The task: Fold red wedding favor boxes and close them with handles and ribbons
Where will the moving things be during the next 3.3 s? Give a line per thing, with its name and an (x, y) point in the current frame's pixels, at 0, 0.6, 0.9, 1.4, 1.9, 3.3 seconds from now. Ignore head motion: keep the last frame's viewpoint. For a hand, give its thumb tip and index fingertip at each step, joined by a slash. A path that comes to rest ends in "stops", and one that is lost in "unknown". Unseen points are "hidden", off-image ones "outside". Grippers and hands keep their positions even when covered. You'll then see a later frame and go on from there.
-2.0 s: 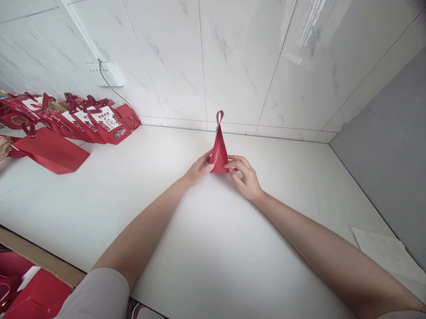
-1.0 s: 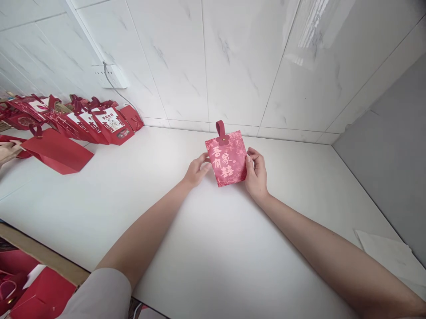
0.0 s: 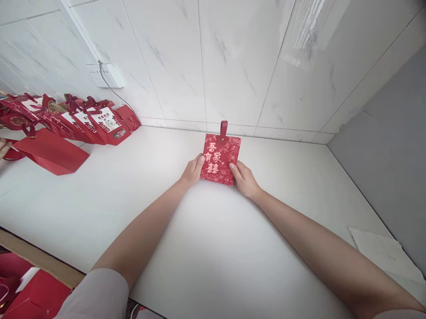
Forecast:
left hand: (204, 157)/(210, 161) (196, 148)/(209, 151) (202, 163)/(208, 150) (205, 164)/(208, 149) (205, 163)/(208, 149) (200, 155)/(208, 150)

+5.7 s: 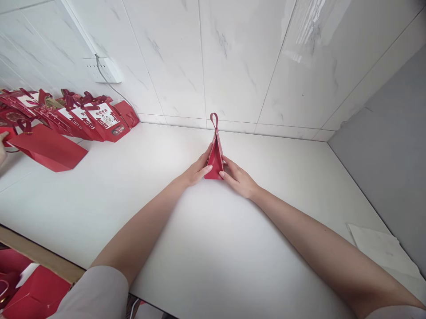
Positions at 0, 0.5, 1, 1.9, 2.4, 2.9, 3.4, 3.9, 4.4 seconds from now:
red patterned favor box with gold characters and loop handle: (215, 159) (215, 160) (215, 160) (217, 156) (220, 161) (235, 175) (235, 175) (237, 175) (239, 178)

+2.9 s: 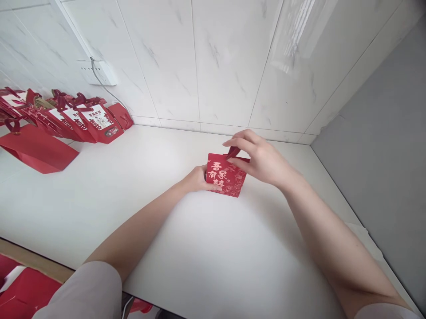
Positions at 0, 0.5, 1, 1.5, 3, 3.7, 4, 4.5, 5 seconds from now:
red patterned favor box with gold characters and loop handle: (226, 175) (226, 175) (228, 175) (229, 177) (205, 187) (206, 188) stops
left hand: (221, 190)/(220, 171) (221, 190)/(221, 171) (221, 190)/(223, 171) (223, 193)/(223, 175) (205, 175)/(187, 173) (206, 178)/(196, 179) (211, 176)/(205, 174) (207, 173)/(200, 178) (207, 173)/(203, 176)
right hand: (232, 159)/(224, 151) (247, 164)/(253, 165) (250, 166)/(255, 165) (240, 143)/(242, 144) (219, 175)/(204, 172) (216, 177)/(207, 173) (218, 178)/(209, 175) (220, 178)/(209, 177) (217, 180)/(211, 178)

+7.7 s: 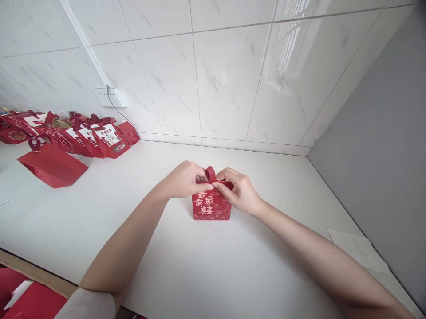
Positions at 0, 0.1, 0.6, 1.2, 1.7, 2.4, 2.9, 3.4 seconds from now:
red patterned favor box with gold characters and loop handle: (212, 201) (212, 201) (214, 201) (213, 201) (214, 204) (218, 202) (213, 173) (196, 192)
left hand: (213, 187)/(203, 191) (212, 188)/(202, 191) (211, 187)/(207, 187) (210, 187)/(211, 192) (209, 192)/(194, 197) (214, 189)/(215, 189) (206, 172)/(197, 179) (186, 186)/(176, 189)
right hand: (216, 183)/(217, 187) (216, 182)/(217, 188) (223, 174)/(222, 178) (220, 184)/(218, 187) (219, 181)/(220, 185) (220, 176)/(220, 172) (232, 165)/(232, 151) (223, 179)/(215, 175)

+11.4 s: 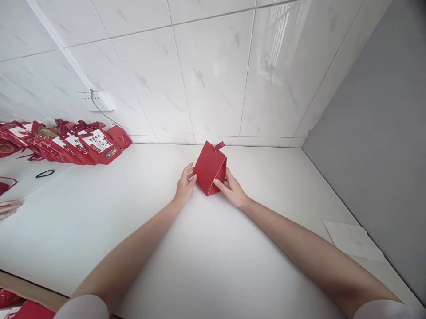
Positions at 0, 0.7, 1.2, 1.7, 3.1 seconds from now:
red hexagonal favor box with ribbon bow and cord handles: hidden hidden hidden (64, 193) (135, 181)
left hand: (196, 173)/(195, 163) (191, 171)/(201, 166) (195, 180)/(200, 164) (193, 177)/(201, 166) (143, 178)/(132, 176)
right hand: (216, 180)/(216, 163) (216, 176)/(222, 158) (225, 173)/(225, 160) (227, 170)/(226, 165) (213, 178)/(218, 166)

